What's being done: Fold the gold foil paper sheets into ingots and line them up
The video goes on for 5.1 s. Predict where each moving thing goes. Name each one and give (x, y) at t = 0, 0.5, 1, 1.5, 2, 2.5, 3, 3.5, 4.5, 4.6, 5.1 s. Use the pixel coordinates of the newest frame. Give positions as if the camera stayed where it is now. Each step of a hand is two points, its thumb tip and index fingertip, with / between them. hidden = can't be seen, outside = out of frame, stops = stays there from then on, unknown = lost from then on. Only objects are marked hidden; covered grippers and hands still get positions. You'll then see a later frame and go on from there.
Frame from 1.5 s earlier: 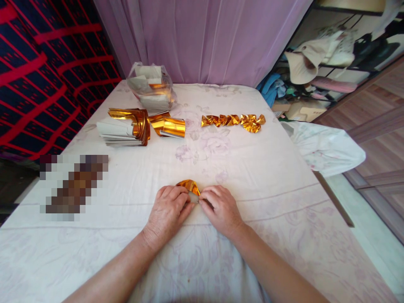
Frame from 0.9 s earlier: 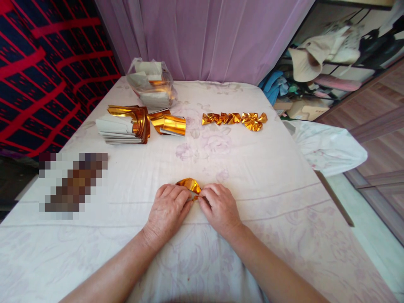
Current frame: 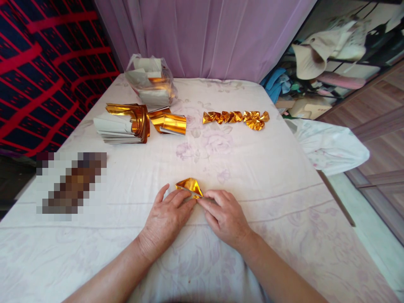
left hand: (189, 206)/(196, 200) (189, 205)/(196, 200) (189, 205)/(196, 200) (188, 206)/(196, 201) (188, 207)/(193, 204) (189, 206)/(191, 206) (181, 199)/(186, 193) (177, 194)/(184, 188) (181, 201)/(183, 198) (181, 200)/(183, 198) (180, 197)/(183, 195)
right hand: (208, 207)/(195, 200) (205, 207)/(195, 197) (208, 205)/(199, 198) (206, 206)/(197, 199) (205, 205)/(196, 200) (203, 205)/(195, 201) (200, 207)/(194, 202) (201, 206)/(195, 201) (200, 204)/(197, 202) (200, 204)/(197, 202) (202, 199)/(197, 198)

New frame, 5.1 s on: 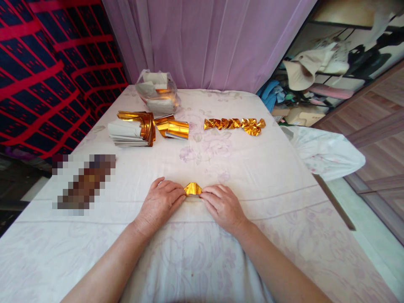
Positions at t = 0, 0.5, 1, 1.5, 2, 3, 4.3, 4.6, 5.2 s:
left hand: (184, 195)/(186, 194) (183, 191)/(182, 193) (184, 190)/(181, 193) (180, 190)/(190, 186) (180, 191)/(191, 186) (179, 189)/(189, 185) (182, 192)/(185, 187) (182, 189)/(185, 186) (182, 185)/(182, 185)
right hand: (204, 198)/(199, 197) (203, 188)/(202, 193) (203, 188)/(203, 192) (203, 187)/(203, 192) (202, 191)/(196, 189) (205, 196)/(198, 193) (204, 191)/(199, 189) (203, 190)/(199, 188) (205, 187)/(200, 187)

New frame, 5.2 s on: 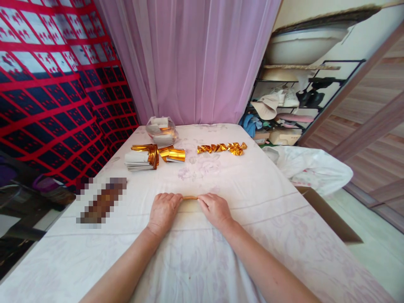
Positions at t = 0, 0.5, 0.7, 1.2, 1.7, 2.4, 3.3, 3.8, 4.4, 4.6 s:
gold foil paper ingot: (190, 197) (195, 178) (195, 177) (193, 174) (194, 173) (194, 176) stops
left hand: (180, 199)/(181, 199) (186, 177)/(188, 179) (187, 178)/(189, 177) (185, 180)/(187, 176) (186, 180)/(187, 179) (187, 180)/(188, 180) (188, 182)/(189, 185) stops
right hand: (200, 200)/(196, 201) (203, 177)/(200, 180) (202, 177)/(198, 179) (202, 176)/(198, 178) (202, 177)/(198, 176) (202, 177)/(200, 181) (202, 178)/(201, 185) stops

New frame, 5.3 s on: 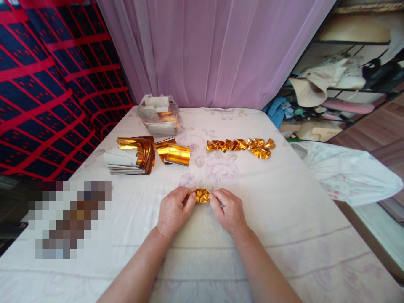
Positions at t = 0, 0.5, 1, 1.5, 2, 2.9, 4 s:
gold foil paper ingot: (202, 196) (202, 195) (212, 182) (248, 156) (252, 154) stops
left hand: (192, 194)/(194, 196) (192, 192)/(194, 193) (189, 188)/(190, 189) (187, 187)/(189, 188) (188, 187)/(190, 189) (179, 182)/(184, 189) (166, 178)/(178, 187)
right hand: (212, 194)/(211, 204) (210, 198)/(214, 210) (223, 190)/(224, 202) (252, 164)/(250, 169) (255, 161)/(253, 164) (225, 163)/(224, 169) (192, 166)/(193, 168)

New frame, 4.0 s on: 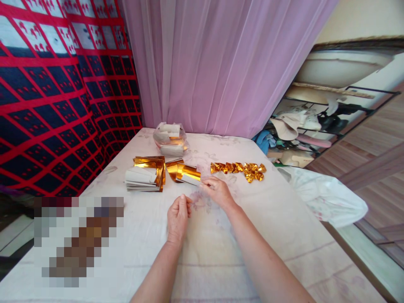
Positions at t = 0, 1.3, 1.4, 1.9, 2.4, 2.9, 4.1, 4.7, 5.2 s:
gold foil paper sheet: (189, 175) (211, 213) (212, 214) (213, 217) (215, 218) (215, 220) (217, 214) stops
left hand: (184, 195)/(191, 204) (210, 220)/(213, 211) (209, 219)/(213, 210) (207, 217)/(212, 215) (215, 218)/(210, 202) (209, 216)/(209, 210) (209, 207)/(206, 207) stops
right hand: (202, 185)/(202, 187) (227, 212)/(219, 199) (230, 223)/(219, 206) (228, 229)/(221, 228) (225, 217)/(226, 226) (224, 214)/(221, 205) (228, 206)/(228, 212) (230, 204)/(227, 210) (231, 204)/(229, 212)

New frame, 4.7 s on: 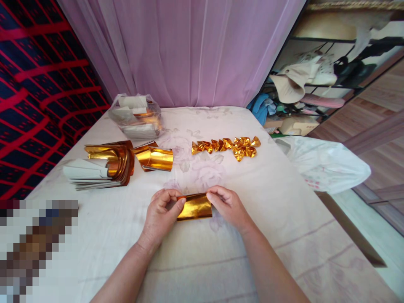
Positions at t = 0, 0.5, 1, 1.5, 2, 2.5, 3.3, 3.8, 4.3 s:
left hand: (183, 199)/(181, 200) (181, 197)/(180, 200) (181, 197)/(180, 200) (179, 197)/(179, 200) (180, 199)/(180, 202) (179, 199)/(179, 192) (178, 200)/(179, 202) (180, 200)/(185, 200) (183, 207)/(186, 200)
right hand: (207, 195)/(206, 200) (209, 194)/(208, 202) (209, 195)/(208, 203) (208, 195)/(207, 202) (207, 195)/(206, 202) (207, 194)/(207, 200) (207, 197)/(208, 203) (208, 199)/(201, 201) (202, 201)/(200, 203)

